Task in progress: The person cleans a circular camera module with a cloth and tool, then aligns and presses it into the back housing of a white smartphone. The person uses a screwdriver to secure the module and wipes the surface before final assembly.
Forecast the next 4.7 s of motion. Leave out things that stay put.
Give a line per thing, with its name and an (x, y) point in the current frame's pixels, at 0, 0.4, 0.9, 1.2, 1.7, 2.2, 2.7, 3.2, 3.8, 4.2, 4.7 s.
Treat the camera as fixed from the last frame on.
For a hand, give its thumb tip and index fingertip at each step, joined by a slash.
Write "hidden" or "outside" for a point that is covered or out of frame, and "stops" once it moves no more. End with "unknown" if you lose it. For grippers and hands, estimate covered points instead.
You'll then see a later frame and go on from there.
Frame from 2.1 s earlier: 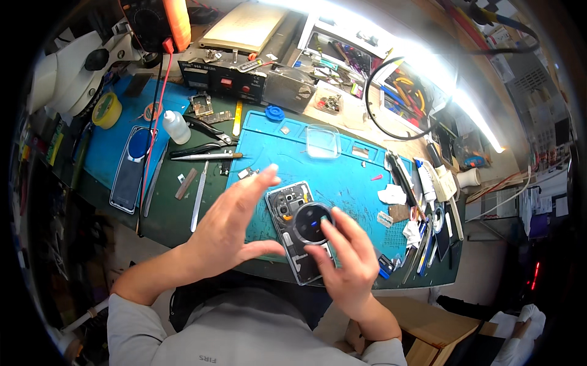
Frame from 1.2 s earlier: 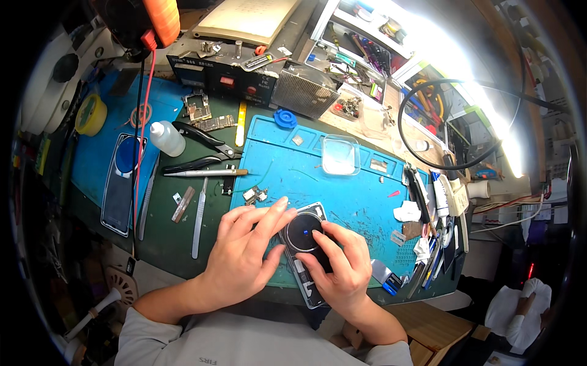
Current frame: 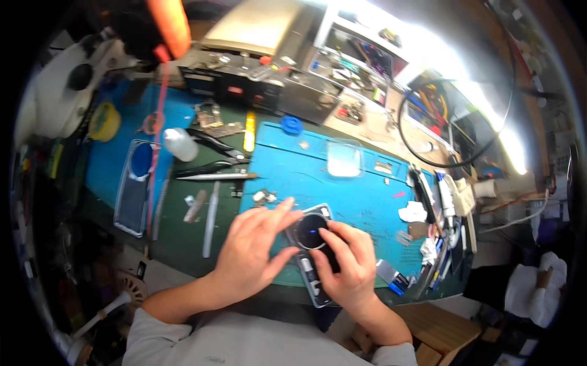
white phone back cover: (135, 188) (135, 188) (128, 184) (128, 299) (312, 300) (328, 259) (312, 270) (324, 295) (316, 303) (328, 299) (325, 305)
round blue protective film: (141, 159) (141, 159) (130, 163) (94, 279) (304, 280) (319, 235) (294, 251) (319, 266) (312, 276) (331, 268) (339, 276)
left hand: (293, 254)/(293, 203) (135, 205)/(98, 177) (144, 211)/(111, 174) (167, 316)/(144, 239) (312, 339)/(330, 267) (273, 243)/(264, 188) (291, 249)/(289, 229) (303, 275)/(318, 249) (312, 288)/(320, 267) (302, 287)/(325, 279) (311, 289)/(340, 280)
right hand: (316, 251)/(324, 230) (359, 251)/(373, 229) (349, 282)/(362, 265) (276, 339)/(288, 314) (304, 344)/(339, 318) (316, 307)/(344, 283) (318, 305)/(329, 285) (361, 324)/(301, 293) (355, 306)/(295, 283) (357, 306)/(304, 283) (342, 322)/(303, 276)

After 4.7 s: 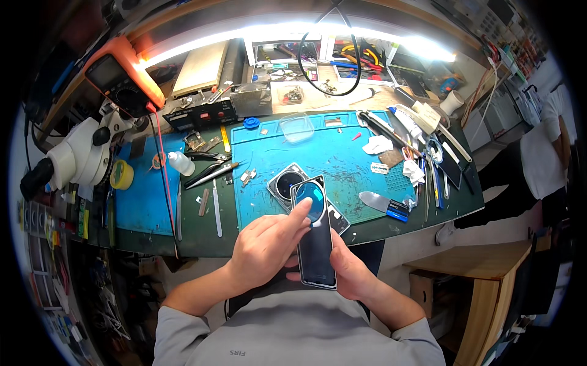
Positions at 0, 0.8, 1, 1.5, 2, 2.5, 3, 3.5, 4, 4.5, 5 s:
white phone back cover: (315, 234) (308, 236) (309, 236) (306, 237) (305, 238) (308, 238) (312, 242) (323, 245) (330, 248) (335, 258) (358, 252)
round blue protective film: (310, 201) (304, 206) (304, 206) (305, 207) (304, 205) (300, 206) (298, 209) (303, 215) (299, 209) (299, 207) (220, 195)
left hand: (304, 230)/(308, 200) (296, 234)/(295, 206) (298, 233)/(291, 201) (299, 234)/(282, 194) (298, 234)/(285, 199) (296, 231)/(282, 191) (295, 230)/(286, 193) (288, 221)/(276, 188) (277, 206)/(264, 176) (275, 204)/(273, 175) (203, 198)/(195, 181)
right hand: (337, 246)/(300, 228) (326, 252)/(296, 231) (324, 254)/(295, 230) (309, 265)/(299, 225) (314, 261)/(297, 225) (327, 250)/(294, 230) (336, 238)/(297, 232) (352, 234)/(306, 229) (358, 238)/(314, 231) (363, 247)/(317, 243) (378, 276)/(349, 241)

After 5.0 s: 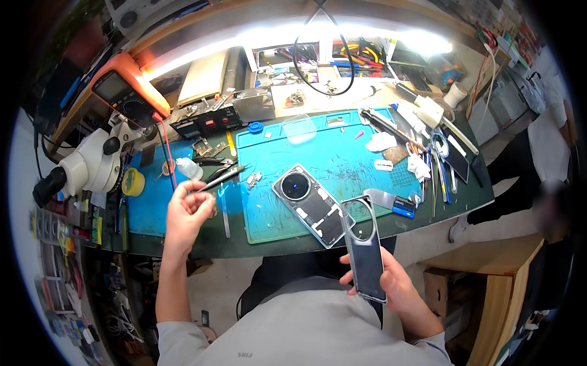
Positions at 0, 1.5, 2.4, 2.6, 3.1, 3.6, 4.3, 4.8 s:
round black camera module: (295, 186) (288, 195) stops
open smartphone body: (314, 206) (307, 183) hidden hidden hidden hidden hidden hidden
white phone back cover: (365, 250) (367, 193) (316, 203) stops
left hand: (213, 201)/(205, 185) (298, 227)/(286, 154) (282, 226)/(276, 162) stops
right hand: (384, 273)/(357, 239) (372, 228)/(386, 191) (331, 236)/(330, 200) stops

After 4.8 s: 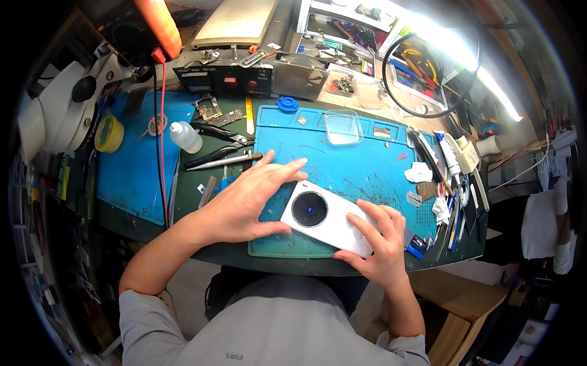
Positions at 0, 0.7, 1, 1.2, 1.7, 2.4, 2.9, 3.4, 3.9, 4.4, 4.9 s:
left hand: (287, 232)/(307, 161) (291, 236)/(306, 160) (291, 237)/(307, 162) (289, 237)/(307, 162) (284, 233)/(308, 160) (282, 229)/(304, 160) (275, 228)/(309, 190) (273, 226)/(311, 199) (277, 225)/(311, 185) (281, 224)/(323, 173) (286, 221)/(332, 167)

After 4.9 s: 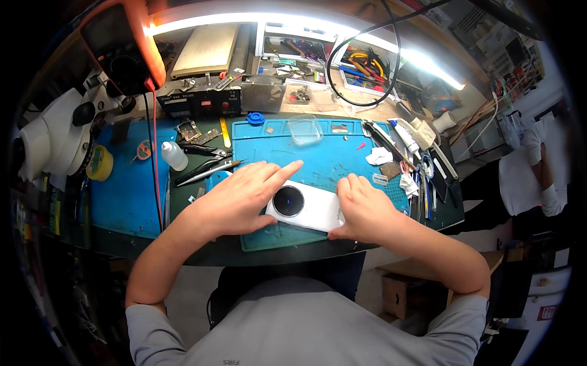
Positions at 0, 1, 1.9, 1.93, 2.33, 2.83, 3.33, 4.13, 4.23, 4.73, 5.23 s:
round black camera module: (288, 200) (288, 200) (288, 200) (288, 200) (288, 200) (290, 198) (300, 180) (307, 190) (307, 191) (308, 197) (311, 211)
white phone back cover: (312, 207) (312, 207) (313, 208) (312, 208) (313, 206) (314, 208) (318, 211) (308, 217) (308, 218) (308, 223) (310, 234)
left hand: (270, 219)/(300, 163) (272, 217)/(302, 162) (269, 216)/(303, 163) (269, 215)/(303, 163) (271, 217)/(301, 161) (267, 222)/(294, 157) (285, 192)/(257, 145) (294, 210)/(282, 204) (293, 210)/(281, 205) (284, 206)/(276, 200) (288, 212)/(282, 207)
right hand: (333, 238)/(346, 196) (337, 233)/(341, 192) (337, 233)/(334, 192) (337, 233)/(334, 192) (339, 231)/(322, 188) (323, 233)/(304, 193) (365, 200)/(295, 198) (318, 213)/(316, 210) (317, 213)/(316, 212) (329, 207)/(327, 201) (332, 204)/(334, 205)

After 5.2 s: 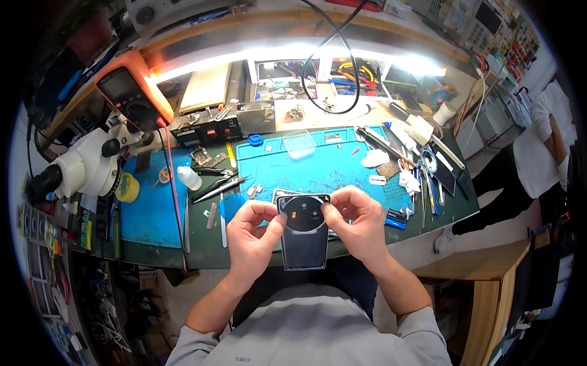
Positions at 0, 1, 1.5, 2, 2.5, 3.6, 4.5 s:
round black camera module: (304, 213) (296, 210) (291, 210) (291, 209) (288, 206) hidden hidden
open smartphone body: hidden (276, 200) (285, 204) (295, 209) (305, 214) (324, 195) (359, 190)
white phone back cover: (305, 234) (318, 214) (312, 213) (313, 212) (309, 211) (326, 197) (362, 191)
left hand: (284, 216)/(278, 211) (277, 233)/(253, 191) (277, 230)/(257, 189) (276, 229)/(258, 190) (274, 227)/(256, 189) (311, 166)/(322, 185) (341, 177)/(357, 177)
right hand: (322, 206)/(325, 207) (333, 240)/(332, 202) (330, 240)/(328, 202) (331, 240)/(328, 203) (329, 236)/(322, 198) (360, 230)/(341, 212) (356, 234)/(375, 219)

